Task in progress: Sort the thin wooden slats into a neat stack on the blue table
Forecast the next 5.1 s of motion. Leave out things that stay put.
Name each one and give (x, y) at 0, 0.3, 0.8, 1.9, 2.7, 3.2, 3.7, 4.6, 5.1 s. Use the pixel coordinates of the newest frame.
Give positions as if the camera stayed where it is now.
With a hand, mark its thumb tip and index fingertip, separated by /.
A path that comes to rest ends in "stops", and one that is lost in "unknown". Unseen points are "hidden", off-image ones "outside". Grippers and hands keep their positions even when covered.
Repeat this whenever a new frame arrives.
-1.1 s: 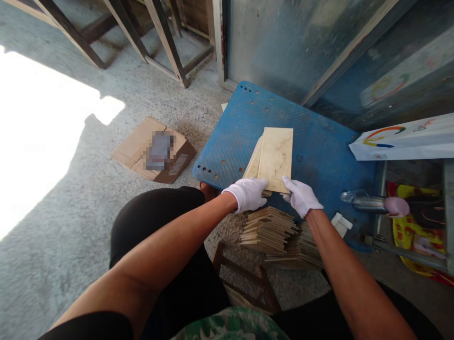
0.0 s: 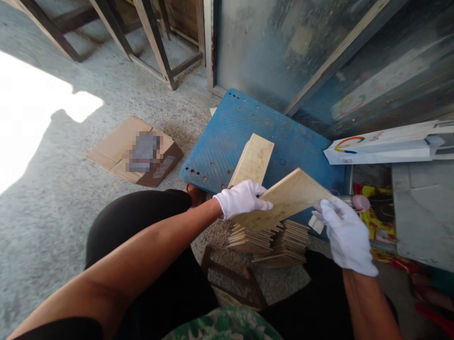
thin pale wooden slat: (282, 200) (283, 211) (243, 218) (224, 214) (232, 210) stops
thin pale wooden slat: (253, 161) (253, 161) (253, 161) (253, 161) (253, 161) (258, 163) (258, 162) (259, 166) (260, 190)
left hand: (274, 209)/(270, 209) (269, 216)/(268, 215) (231, 197)/(241, 188) (230, 195)/(235, 191) (238, 190)/(238, 186) (244, 188)/(241, 183) (247, 199)/(247, 187) (257, 197)/(252, 185) (262, 179)/(260, 180)
right hand: (319, 204)/(322, 194) (307, 211)/(304, 208) (261, 219)/(258, 217) (225, 213)/(225, 211) (262, 199)/(261, 195) (258, 190)/(257, 190) unknown

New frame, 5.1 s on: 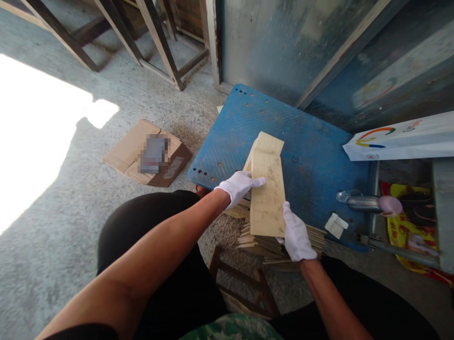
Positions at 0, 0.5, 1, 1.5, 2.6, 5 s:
thin pale wooden slat: (268, 194) (285, 201) (291, 217) (258, 229) (234, 218) hidden
left hand: (271, 180)/(269, 181) (279, 202)/(279, 201) (277, 219)/(278, 217) (248, 220)/(259, 216) (240, 197)/(243, 193) (263, 239)/(265, 226)
right hand: (285, 203)/(277, 216) (322, 202)/(332, 190) (323, 206)/(312, 208) (283, 232)/(278, 229) (229, 217)/(236, 218) (243, 222)/(246, 213)

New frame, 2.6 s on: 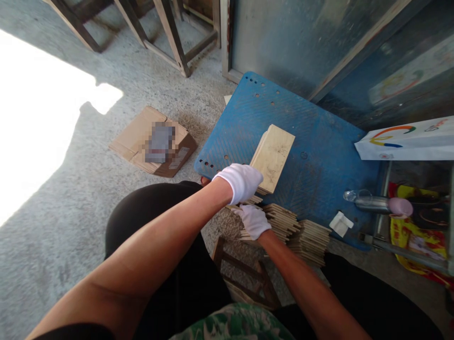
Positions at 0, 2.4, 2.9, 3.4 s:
left hand: (249, 191)/(251, 187) (268, 233)/(269, 220) (259, 224)/(256, 218) (243, 226)/(247, 216)
right hand: (234, 210)/(241, 211) (249, 216)/(251, 207) unknown

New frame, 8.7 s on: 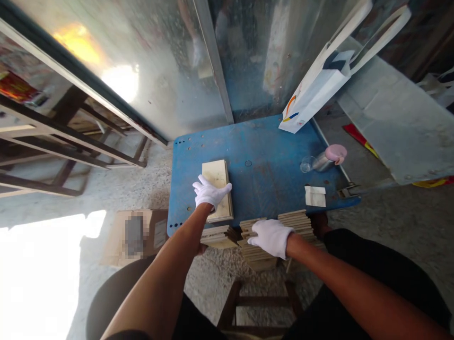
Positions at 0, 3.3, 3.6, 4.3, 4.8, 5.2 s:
thin pale wooden slat: (216, 187) (227, 259) (226, 254) (224, 242) stops
left hand: (227, 189)/(200, 177) (217, 265)/(219, 260) unknown
right hand: (249, 241)/(257, 237) (247, 252)/(255, 236) (246, 251)/(255, 237) (246, 247)/(255, 235) stops

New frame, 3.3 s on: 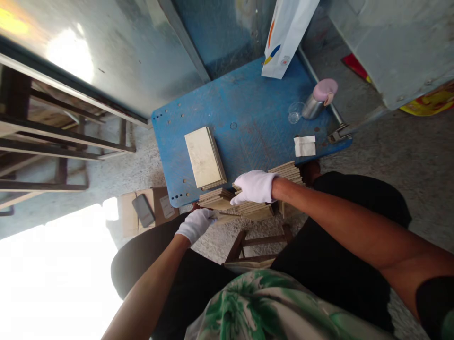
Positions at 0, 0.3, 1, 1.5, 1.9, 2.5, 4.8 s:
thin pale wooden slat: (223, 215) (221, 211) (217, 203) (217, 203) (217, 203) (217, 203) hidden
thin pale wooden slat: (203, 157) (203, 157) (203, 157) (203, 157) (202, 155) (202, 155) (214, 216)
right hand: (231, 205)/(241, 192) (231, 204)/(241, 192) (230, 201)/(241, 191) (232, 201)/(241, 191) (234, 201)/(242, 190) (234, 202)/(242, 191) (224, 213)/(232, 201)

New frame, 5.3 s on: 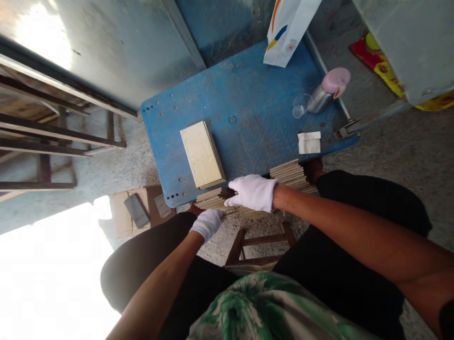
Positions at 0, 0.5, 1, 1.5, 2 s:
thin pale wooden slat: (216, 213) (217, 208) (213, 204) stops

